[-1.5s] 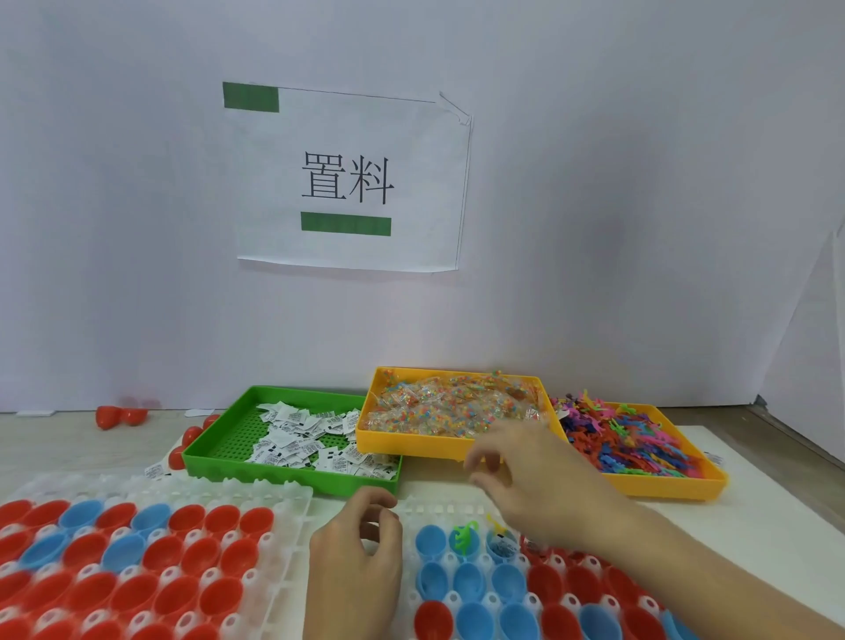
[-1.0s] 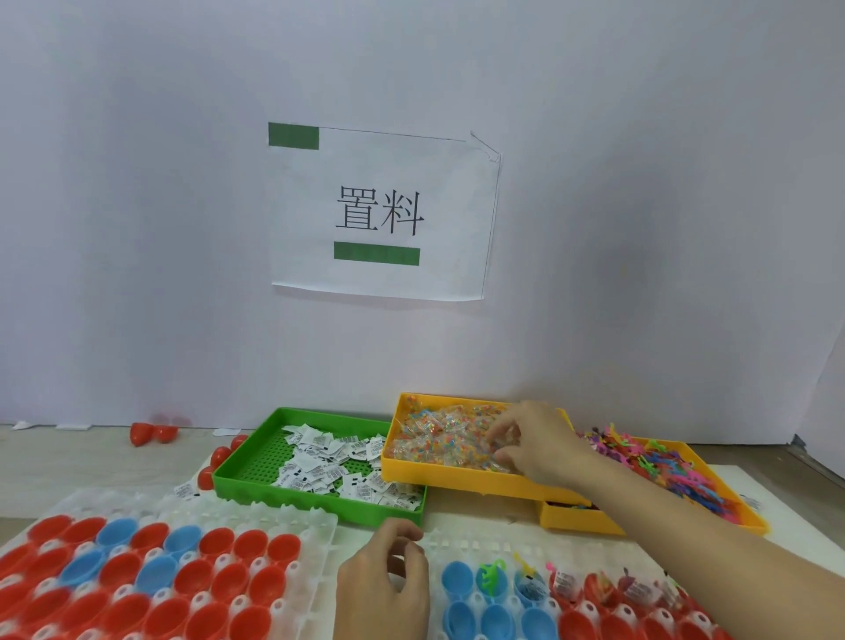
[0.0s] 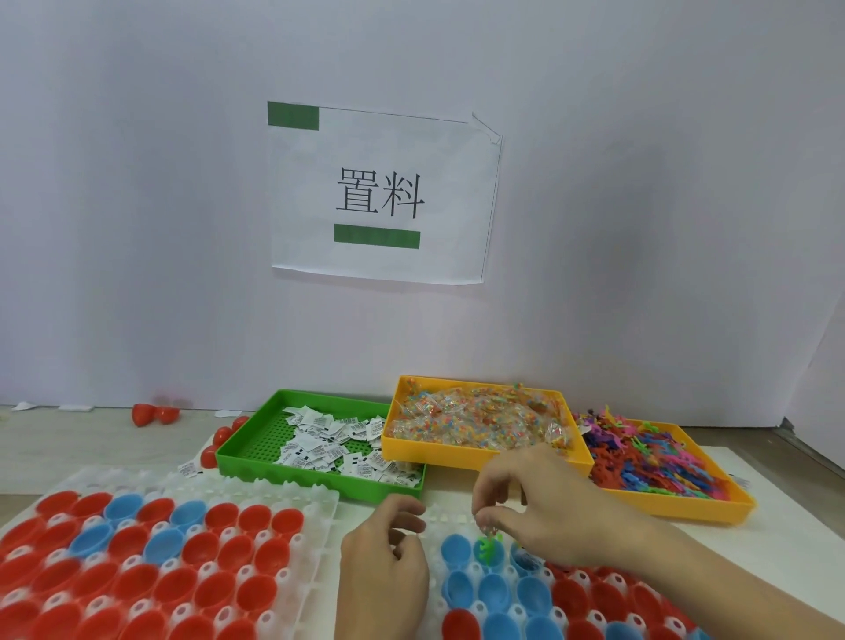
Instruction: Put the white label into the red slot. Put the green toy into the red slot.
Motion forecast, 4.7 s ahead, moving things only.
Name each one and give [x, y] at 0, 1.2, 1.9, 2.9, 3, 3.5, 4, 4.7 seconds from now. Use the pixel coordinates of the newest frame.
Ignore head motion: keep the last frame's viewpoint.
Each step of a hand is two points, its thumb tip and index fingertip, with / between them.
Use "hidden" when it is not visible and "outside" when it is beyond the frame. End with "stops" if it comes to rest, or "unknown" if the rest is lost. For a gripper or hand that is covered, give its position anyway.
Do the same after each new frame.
clear packet of colored beads: [487, 527] [489, 551] [486, 546] [486, 546] [486, 546] [486, 546] hidden hidden
white printed label: hidden hidden hidden [504, 517] [492, 525] [492, 521] [485, 548] [490, 549]
right hand: [471, 511]/[479, 524] [480, 527]/[461, 515] [382, 454]/[378, 440] [499, 503]/[492, 516] [487, 519]/[487, 529] [484, 511]/[480, 518] [474, 533]/[470, 538] [480, 525]/[473, 534]

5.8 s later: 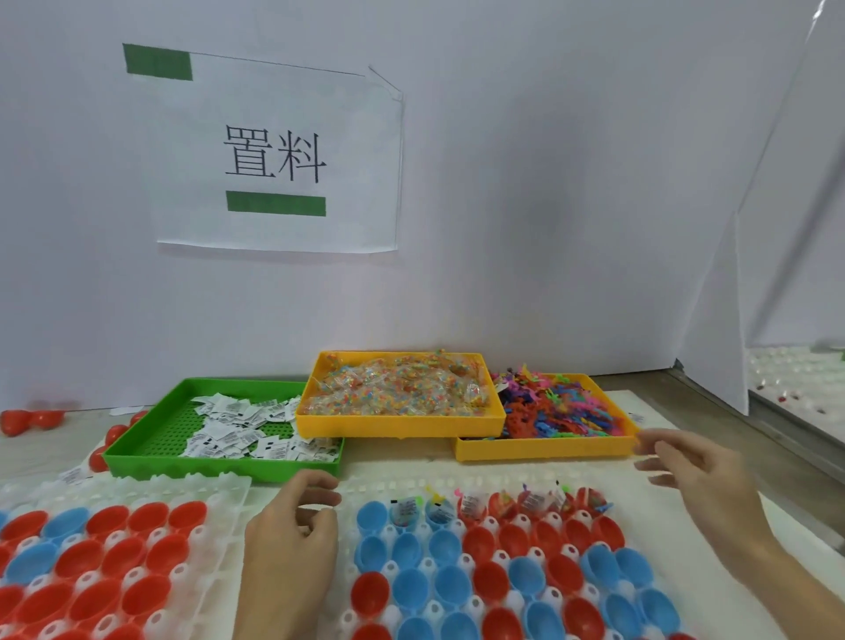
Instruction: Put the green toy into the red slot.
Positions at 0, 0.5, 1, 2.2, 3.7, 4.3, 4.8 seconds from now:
clear packet of colored beads: hidden hidden hidden hidden hidden [445, 377] [371, 455]

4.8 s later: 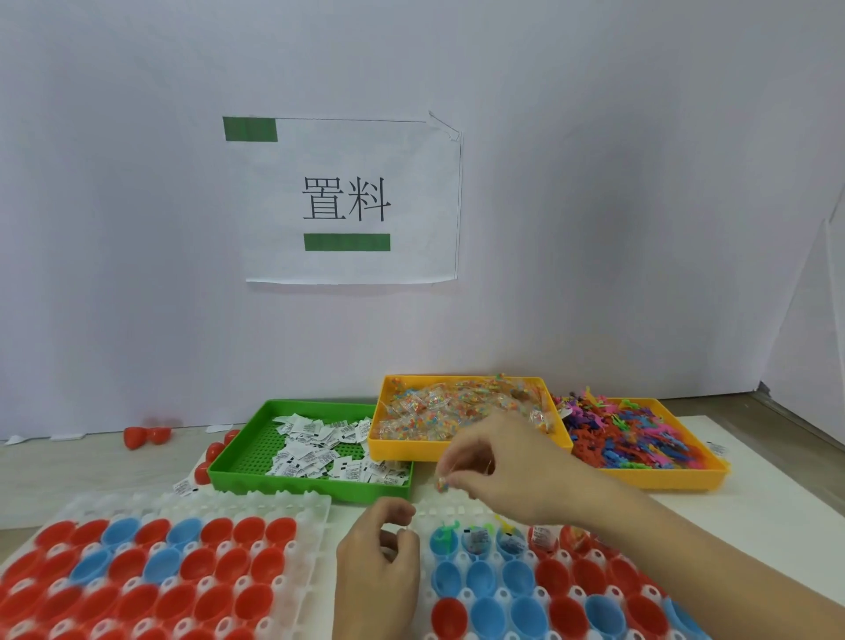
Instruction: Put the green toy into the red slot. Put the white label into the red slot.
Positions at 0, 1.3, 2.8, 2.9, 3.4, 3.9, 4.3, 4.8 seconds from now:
clear packet of colored beads: [442, 484] [446, 532] [446, 543] stops
white printed label: hidden hidden hidden hidden hidden [353, 444] [430, 458] [407, 502]
left hand: [402, 534]/[421, 520] [429, 539]/[441, 529] [404, 532]/[429, 518] [403, 533]/[428, 516] [413, 526]/[425, 509] [410, 529]/[427, 516] [414, 529]/[429, 520] [390, 496]/[397, 503]
right hand: [444, 474]/[436, 481] [460, 505]/[444, 522] [407, 443]/[395, 451] [386, 438]/[372, 446] [360, 460]/[358, 461] [344, 442]/[346, 442] [425, 447]/[430, 457] [404, 493]/[411, 493]

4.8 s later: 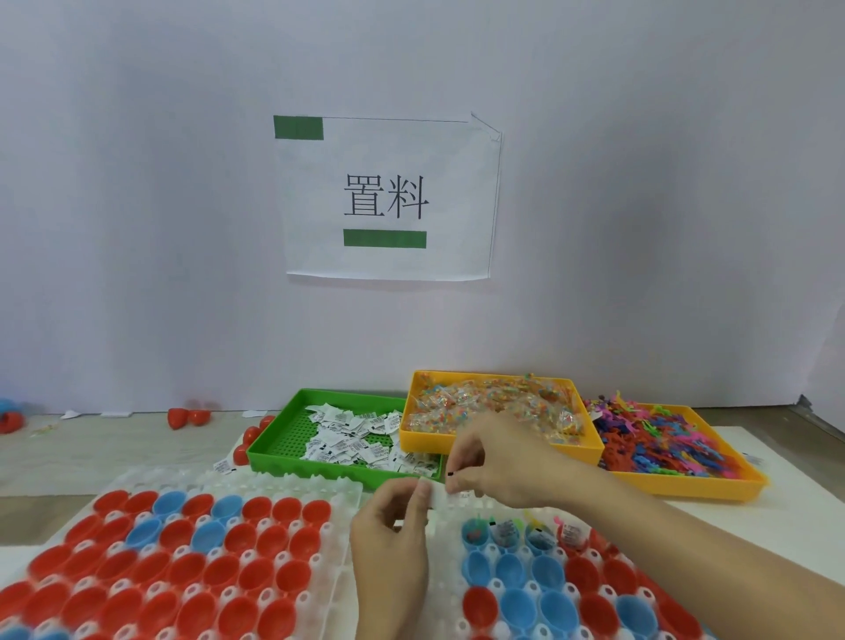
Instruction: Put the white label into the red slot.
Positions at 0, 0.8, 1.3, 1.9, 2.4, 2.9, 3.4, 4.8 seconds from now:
white printed label: [440, 492] [491, 491] [474, 517] [470, 528] [473, 534] stops
left hand: [422, 485]/[430, 492] [389, 438]/[393, 409] [439, 508]/[465, 504] [444, 512]/[473, 510] [444, 514]/[471, 511] [439, 515]/[465, 510] [428, 519]/[463, 508] [441, 522]/[467, 503]
right hand: [437, 483]/[443, 483] [481, 484]/[481, 493] [464, 510]/[465, 511] [465, 524]/[459, 513] [472, 522]/[466, 524] [634, 420]/[622, 423] [786, 525]/[756, 511] [677, 427]/[669, 428]

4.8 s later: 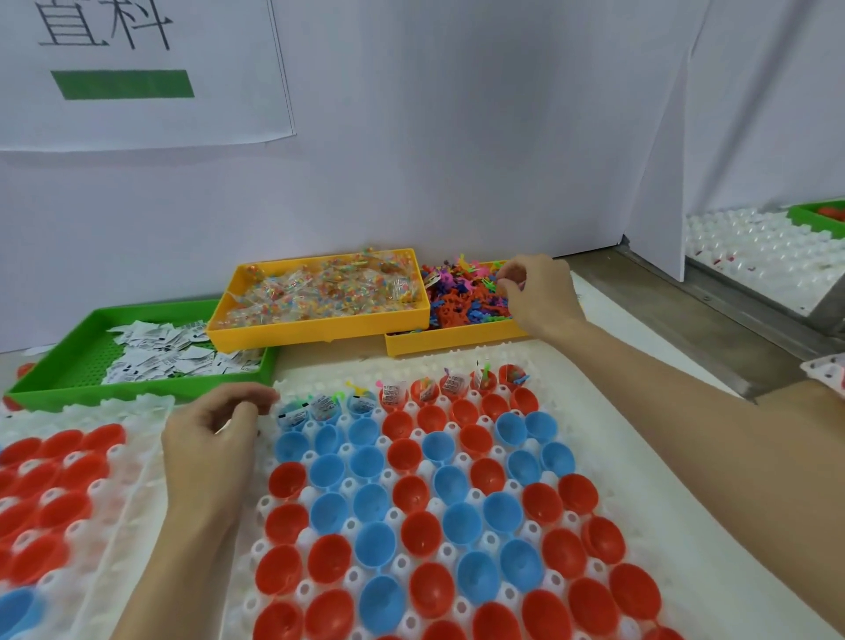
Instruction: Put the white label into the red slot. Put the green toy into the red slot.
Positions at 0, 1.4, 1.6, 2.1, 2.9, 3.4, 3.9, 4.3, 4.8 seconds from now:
bright green plastic toy: hidden hidden hidden hidden hidden hidden [523, 269] [533, 313] [559, 386]
right hand: [504, 277]/[498, 279] [533, 413]/[526, 417] [531, 416]/[523, 410] [550, 307]/[534, 306] [505, 287]/[499, 299] [506, 280]/[509, 282] [523, 277]/[502, 265] [536, 308]/[527, 292] [553, 380]/[549, 373]

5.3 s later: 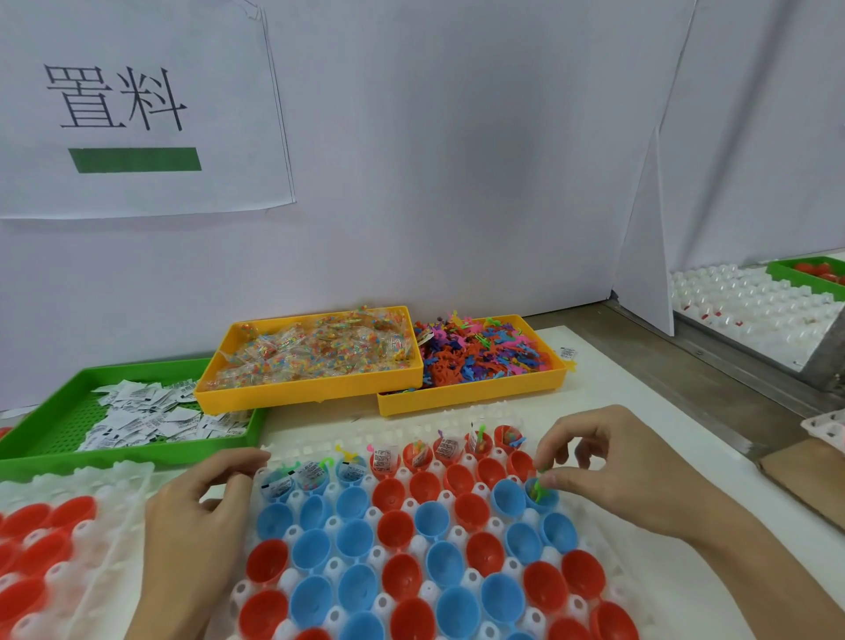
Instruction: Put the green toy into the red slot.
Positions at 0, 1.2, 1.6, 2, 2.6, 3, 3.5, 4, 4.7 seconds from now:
white printed label: hidden hidden hidden hidden hidden [161, 382] [484, 367] [551, 434] [544, 487]
left hand: [238, 475]/[273, 459] [245, 471]/[274, 459] [246, 473]/[273, 456] [243, 476]/[267, 470] [242, 477]/[262, 472] [244, 470]/[272, 451] [243, 471]/[271, 455] stops
right hand: [532, 479]/[530, 471] [396, 343]/[388, 345] [188, 409]/[180, 408] [177, 421]/[169, 423] [199, 410]/[186, 420] [169, 365]/[163, 380] [486, 353]/[475, 356] [550, 415]/[540, 418] [536, 469]/[532, 471]

